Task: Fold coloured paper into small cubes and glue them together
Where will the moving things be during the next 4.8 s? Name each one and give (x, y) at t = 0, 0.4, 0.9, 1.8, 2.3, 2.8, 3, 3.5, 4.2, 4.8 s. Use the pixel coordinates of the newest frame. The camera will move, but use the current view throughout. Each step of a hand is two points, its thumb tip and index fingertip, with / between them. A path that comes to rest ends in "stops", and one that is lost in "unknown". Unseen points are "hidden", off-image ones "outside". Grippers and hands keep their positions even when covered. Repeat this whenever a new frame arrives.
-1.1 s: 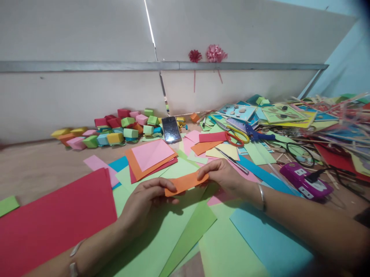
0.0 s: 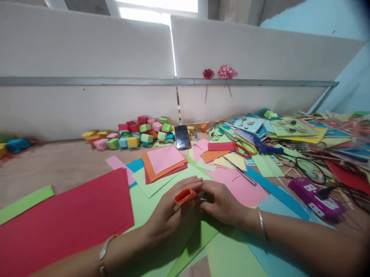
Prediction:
folded orange paper: (186, 198) (180, 183) (184, 181) (178, 187) (179, 186) (177, 186) (177, 187) (182, 186) (177, 187) (181, 191)
left hand: (193, 200)/(203, 187) (183, 186)/(190, 178) (188, 187)/(190, 178) (183, 190)/(188, 191) (183, 191)/(189, 194) (183, 187)/(189, 197) (183, 189)/(188, 190) (180, 188)/(185, 188) (178, 182)/(182, 183) (176, 186)/(181, 190)
right hand: (199, 204)/(192, 197) (190, 173)/(185, 181) (255, 120)/(257, 127) (180, 179)/(186, 186) (178, 192)/(192, 193) (174, 187)/(184, 191) (175, 190)/(183, 195) (176, 187)/(180, 191) (176, 187)/(184, 175) (185, 186)/(189, 188)

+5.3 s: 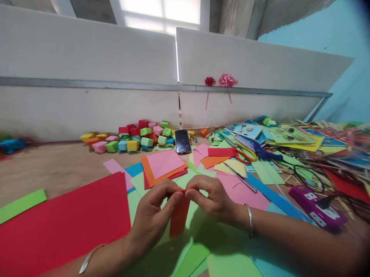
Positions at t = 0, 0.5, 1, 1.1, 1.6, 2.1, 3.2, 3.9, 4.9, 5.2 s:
folded orange paper: (180, 213) (182, 198) (186, 162) (175, 175) (179, 181) (181, 189) (184, 188) (185, 187) (185, 183) (183, 183)
left hand: (183, 192)/(181, 200) (184, 189)/(184, 192) (188, 191)/(185, 184) (188, 189)/(189, 183) (182, 189)/(188, 192) (182, 194)/(187, 196) (190, 199)/(192, 199) (187, 210)/(192, 196) (192, 197)/(191, 201) (191, 194)/(191, 195)
right hand: (185, 193)/(189, 201) (189, 181)/(187, 182) (192, 176)/(197, 176) (186, 187)/(191, 186) (196, 179)/(188, 182) (190, 181)/(190, 187) (192, 178)/(190, 185) (196, 173)/(187, 163) (191, 174)/(196, 178) (190, 174)/(194, 179)

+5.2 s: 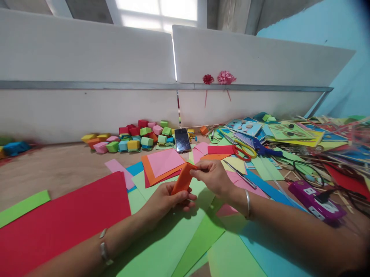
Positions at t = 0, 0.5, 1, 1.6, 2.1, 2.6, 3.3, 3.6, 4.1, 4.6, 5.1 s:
folded orange paper: (183, 180) (182, 179) (188, 182) (184, 184) (185, 186) (183, 190) (190, 195) (190, 192) (190, 192) (187, 195) (185, 199)
left hand: (191, 191)/(190, 192) (188, 185)/(190, 189) (190, 189)/(189, 198) (179, 185)/(184, 183) (178, 184)/(183, 183) (183, 183)/(178, 177) (189, 207)/(184, 209) (183, 202)/(184, 208) (183, 202)/(186, 204) (175, 204)/(177, 212) (180, 219)/(177, 217)
right hand: (189, 171)/(193, 176) (190, 170)/(192, 175) (186, 181)/(185, 181) (182, 183)/(177, 182) (185, 184)/(176, 179) (188, 176)/(183, 177) (197, 178)/(196, 178) (197, 178)/(195, 180) (196, 180)/(195, 183) (195, 180)/(196, 184) (195, 186)/(194, 189)

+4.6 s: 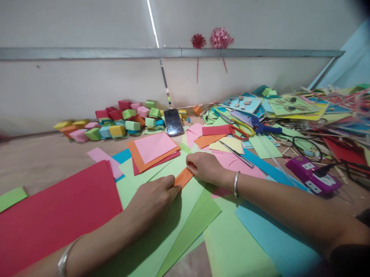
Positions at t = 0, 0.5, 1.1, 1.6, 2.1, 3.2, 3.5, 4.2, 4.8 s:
folded orange paper: (182, 179) (179, 183) (182, 181) (178, 185) (185, 177) (182, 179) (185, 177) (188, 186) (188, 191)
left hand: (168, 189)/(172, 195) (175, 203)/(173, 201) (184, 204)/(171, 194) (183, 213)/(167, 203) (183, 212)/(169, 203) (183, 214)/(167, 203) (179, 191)/(172, 193) (179, 187)/(182, 191) (172, 192)/(181, 193)
right hand: (189, 164)/(190, 168) (190, 170)/(189, 173) (191, 165)/(189, 168) (190, 181)/(189, 182) (193, 192)/(192, 193) (202, 174)/(202, 179) (203, 163)/(201, 162) (193, 178)/(196, 180) (201, 182)/(199, 185)

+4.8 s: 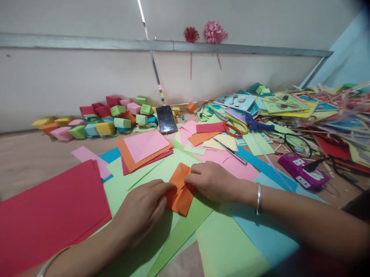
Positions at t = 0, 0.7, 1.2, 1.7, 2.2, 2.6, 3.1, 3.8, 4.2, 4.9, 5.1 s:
folded orange paper: (181, 189) (184, 191) (181, 189) (180, 183) (183, 184) (183, 183) (182, 183) (181, 192) (182, 194) (171, 157) (151, 168)
left hand: (163, 192)/(174, 192) (169, 196)/(168, 207) (179, 215)/(173, 205) (172, 200)/(172, 208) (172, 188)/(170, 194) (170, 185)/(171, 183) (172, 182)/(173, 168) (165, 190)/(167, 195) (166, 205)/(172, 210) (162, 168)/(172, 166) (158, 167)/(171, 163)
right hand: (194, 180)/(192, 184) (197, 193)/(192, 192) (193, 203)/(192, 194) (194, 196)/(195, 199) (195, 184)/(198, 186) (196, 182)/(198, 184) (196, 180)/(194, 172) (194, 179)/(197, 188) (197, 186)/(199, 194) (191, 167)/(190, 169) (161, 191)/(166, 190)

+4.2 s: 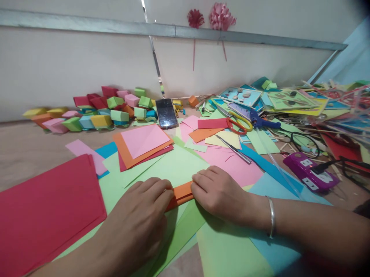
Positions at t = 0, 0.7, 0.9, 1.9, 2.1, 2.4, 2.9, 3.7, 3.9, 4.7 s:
folded orange paper: (182, 194) (171, 155) (149, 166) (156, 177) (160, 163) (163, 165) (164, 167) (172, 169) (172, 171) (172, 182)
left hand: (164, 205)/(171, 210) (161, 167)/(171, 164) (156, 166)/(170, 160) (170, 183)/(174, 181) (166, 173)/(171, 178) (158, 173)/(169, 186) (156, 168)/(156, 183) (167, 170)/(168, 190) (168, 170)/(180, 177) (184, 187)/(179, 193)
right hand: (198, 185)/(200, 193) (193, 166)/(191, 168) (159, 192)/(164, 190) (162, 166)/(175, 170) (171, 151)/(181, 159) (167, 155)/(171, 156) (174, 143)/(187, 154) (178, 138)/(185, 147) (176, 140)/(184, 147) (169, 152)/(176, 160)

